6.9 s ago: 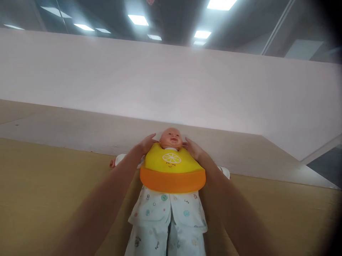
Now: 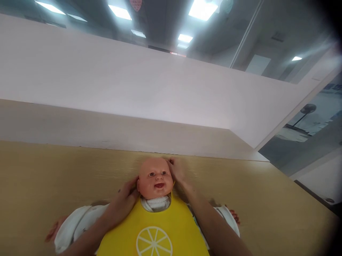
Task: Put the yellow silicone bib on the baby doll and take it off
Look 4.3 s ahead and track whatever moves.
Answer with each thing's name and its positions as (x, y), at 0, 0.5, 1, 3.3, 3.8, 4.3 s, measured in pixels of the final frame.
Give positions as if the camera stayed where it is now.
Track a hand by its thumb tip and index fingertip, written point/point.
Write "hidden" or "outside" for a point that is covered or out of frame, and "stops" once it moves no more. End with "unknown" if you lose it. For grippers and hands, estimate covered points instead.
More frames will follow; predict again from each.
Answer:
yellow silicone bib: (154, 240) (157, 241) (159, 238) hidden (251, 200) (251, 200)
baby doll in white pajamas: (156, 203) (156, 203) (156, 203) (156, 203) (156, 203) (158, 223)
left hand: (141, 187)/(147, 178) (141, 188)/(147, 177) (134, 181)/(134, 172) (121, 198)/(125, 194) (95, 251)/(99, 247) outside
right hand: (167, 162)/(169, 169) (167, 162)/(167, 168) (168, 154)/(173, 162) unknown

